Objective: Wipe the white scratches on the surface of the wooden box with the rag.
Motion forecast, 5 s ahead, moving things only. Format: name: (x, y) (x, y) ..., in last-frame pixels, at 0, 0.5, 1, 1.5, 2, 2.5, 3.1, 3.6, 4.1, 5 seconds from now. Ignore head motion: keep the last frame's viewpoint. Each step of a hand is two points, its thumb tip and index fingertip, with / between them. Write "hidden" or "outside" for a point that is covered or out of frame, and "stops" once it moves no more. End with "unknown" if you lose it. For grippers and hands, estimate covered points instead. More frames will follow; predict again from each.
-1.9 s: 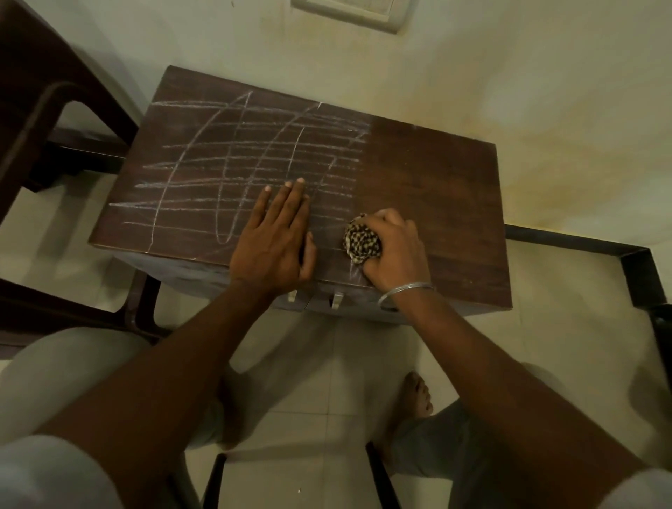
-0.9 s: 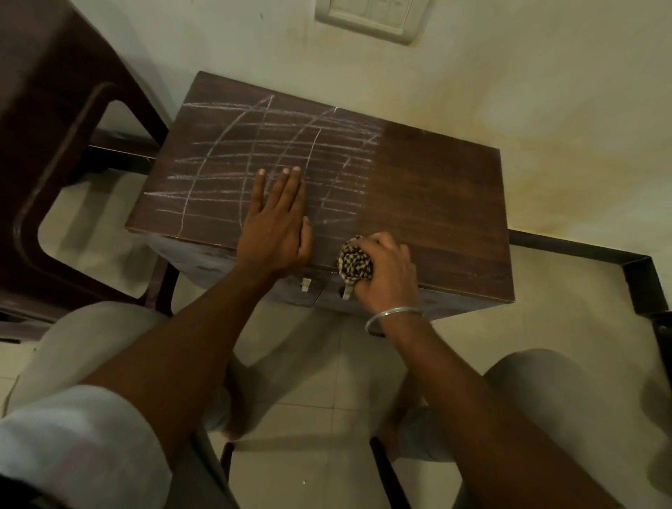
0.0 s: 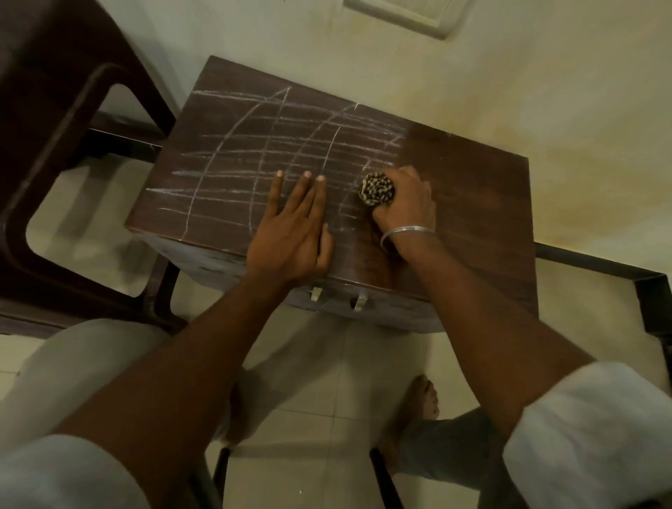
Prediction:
black and cream checkered rag: (376, 190) (387, 164) (391, 134) (395, 134) (406, 138) (372, 149) (365, 135) (362, 136) (354, 164) (352, 179)
left hand: (328, 225)/(315, 180) (330, 224)/(322, 188) (329, 224)/(323, 188) (329, 224)/(323, 186) (329, 224)/(323, 186) (329, 225)/(323, 187) (322, 218)/(319, 181) (305, 218)/(297, 180) (305, 221)/(300, 182) (305, 224)/(301, 186)
right hand: (377, 205)/(377, 172) (386, 181)/(387, 149) (390, 146)/(390, 122) (392, 145)/(395, 120) (401, 152)/(406, 127) (374, 162)/(371, 134) (368, 149)/(365, 122) (363, 152)/(362, 126) (355, 180)/(352, 151) (356, 196)/(350, 166)

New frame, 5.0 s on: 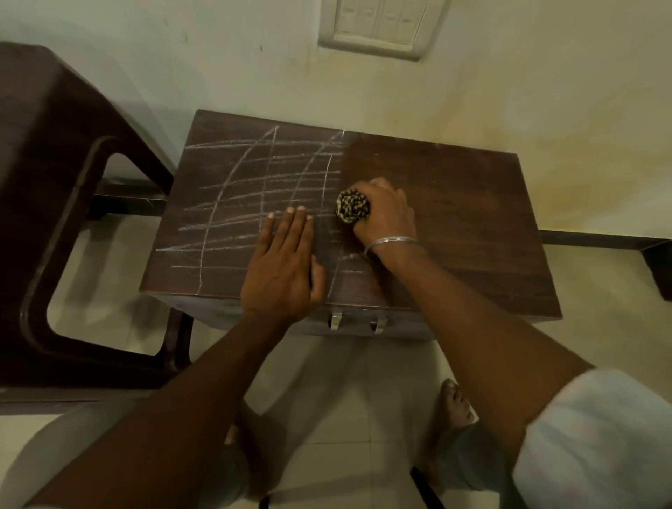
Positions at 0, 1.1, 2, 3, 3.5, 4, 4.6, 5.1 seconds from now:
black and cream checkered rag: (353, 206) (327, 272) (314, 259) (321, 175) (331, 129) (327, 130) (310, 123) (300, 140)
left hand: (316, 258)/(304, 221) (217, 255)/(214, 219) (221, 260)/(218, 222) (223, 261)/(217, 222) stops
right hand: (359, 221)/(349, 193) (334, 288)/(322, 252) (321, 276)/(307, 238) (326, 190)/(319, 160) (333, 141)/(332, 118) (325, 142)/(322, 125) (312, 136)/(310, 114) (304, 155)/(299, 131)

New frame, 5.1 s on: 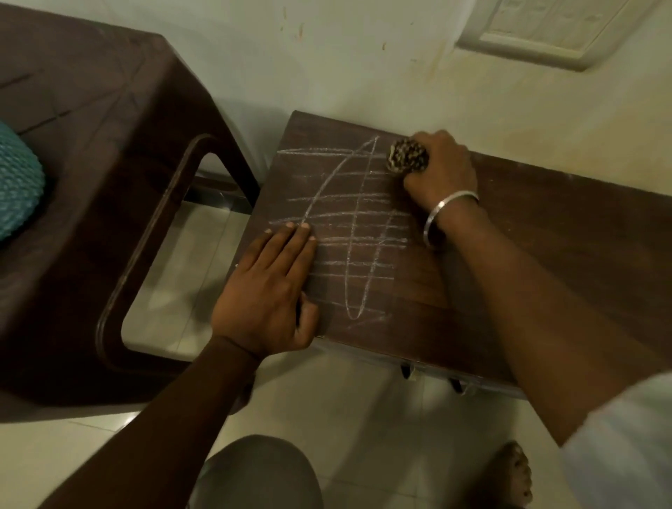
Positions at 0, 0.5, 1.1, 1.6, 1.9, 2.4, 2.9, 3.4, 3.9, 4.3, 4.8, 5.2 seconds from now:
black and cream checkered rag: (406, 156) (390, 191) (392, 197) (374, 284) (384, 239) (371, 265) (355, 287) (297, 306) (333, 267) (349, 261) (360, 233) (360, 237)
left hand: (311, 294)/(304, 244) (313, 295)/(303, 245) (313, 295)/(301, 245) (308, 294)/(303, 250) (264, 268)/(273, 229) (255, 260)/(259, 216) (253, 261)/(248, 214) (240, 261)/(244, 218) (275, 261)/(261, 216) (267, 260)/(263, 216) (241, 235)/(244, 203) (236, 243)/(249, 213)
right hand: (409, 175)/(406, 146) (395, 206)/(390, 172) (397, 213)/(391, 179) (384, 304)/(371, 263) (390, 261)/(383, 222) (379, 284)/(371, 246) (366, 312)/(357, 270) (308, 323)/(298, 281) (340, 290)/(333, 246) (356, 282)/(348, 242) (365, 253)/(359, 215) (368, 253)/(359, 215)

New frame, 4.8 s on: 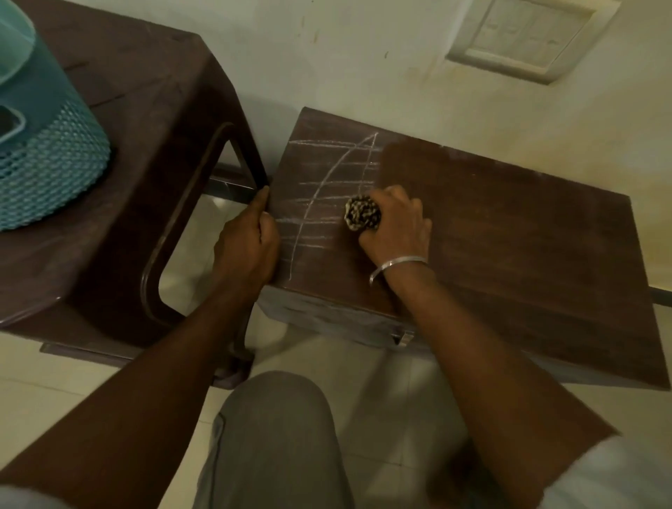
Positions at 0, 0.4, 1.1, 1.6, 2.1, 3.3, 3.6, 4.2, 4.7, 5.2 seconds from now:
black and cream checkered rag: (362, 213) (362, 216) (366, 156) (371, 138) (370, 125) (343, 165) (348, 130) (340, 158) (328, 194) (310, 239)
left hand: (261, 209)/(262, 183) (257, 216)/(267, 192) (255, 218)/(264, 193) (257, 218)/(265, 196) (257, 216)/(265, 194) (255, 211)/(262, 190) (254, 212)/(262, 190) (256, 217)/(262, 191) stops
right hand: (367, 230)/(362, 198) (369, 230)/(362, 198) (372, 173)/(370, 140) (378, 152)/(376, 125) (375, 142)/(376, 114) (347, 177)/(344, 146) (352, 145)/(350, 119) (347, 174)/(343, 144) (335, 211)/(328, 181) (319, 254)/(310, 217)

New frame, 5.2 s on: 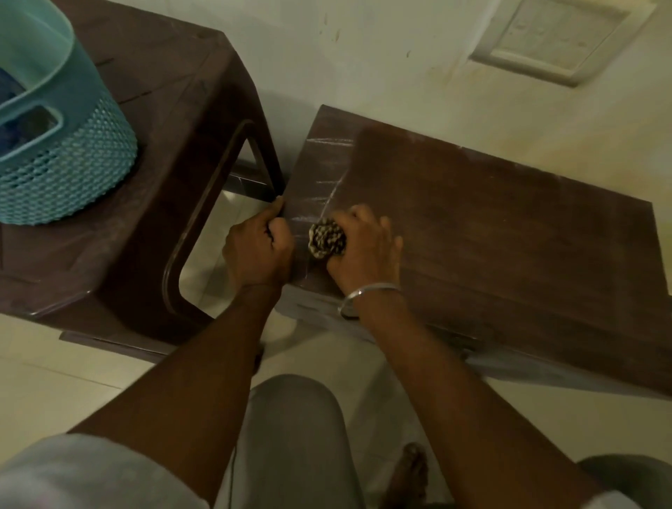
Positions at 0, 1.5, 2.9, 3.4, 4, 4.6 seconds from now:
black and cream checkered rag: (327, 238) (314, 258) (315, 211) (318, 180) (338, 167) (328, 128)
left hand: (271, 219)/(280, 195) (245, 210)/(282, 203) (287, 176)/(303, 177) (293, 143)/(307, 156) (308, 116)/(326, 124) (301, 120)/(320, 122)
right hand: (335, 254)/(327, 217) (319, 270)/(305, 235) (322, 223)/(315, 188) (325, 193)/(317, 162) (343, 181)/(333, 146) (336, 138)/(327, 110)

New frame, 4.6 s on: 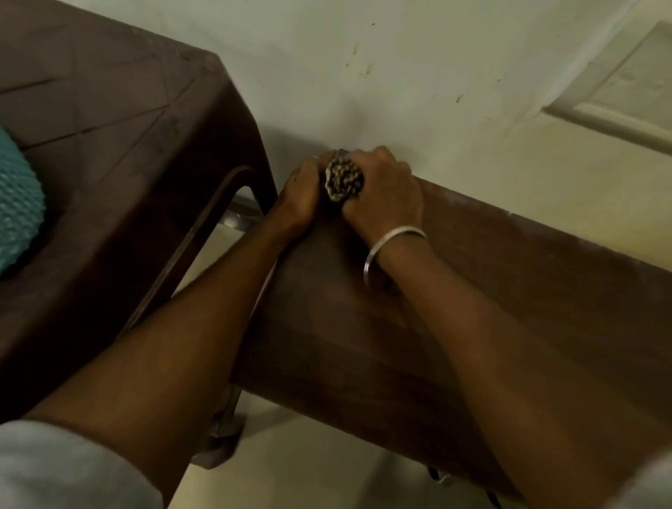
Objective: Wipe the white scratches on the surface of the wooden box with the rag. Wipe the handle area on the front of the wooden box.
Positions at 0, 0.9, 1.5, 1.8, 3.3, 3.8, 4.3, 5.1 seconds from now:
black and cream checkered rag: (343, 178) (385, 162) (586, 237) outside (480, 472) outside outside (424, 486)
left hand: (310, 164)/(334, 168) (370, 147)/(372, 175) (599, 258)/(572, 230) (639, 278)/(607, 244) (455, 455)/(429, 369) (464, 483)/(445, 399) (427, 404)/(423, 372) (426, 405)/(418, 369)
right hand: (353, 191)/(344, 156) (396, 161)/(397, 159) (589, 242)/(595, 234) outside (487, 499)/(482, 442) outside outside/(464, 492) (424, 477)/(450, 463)

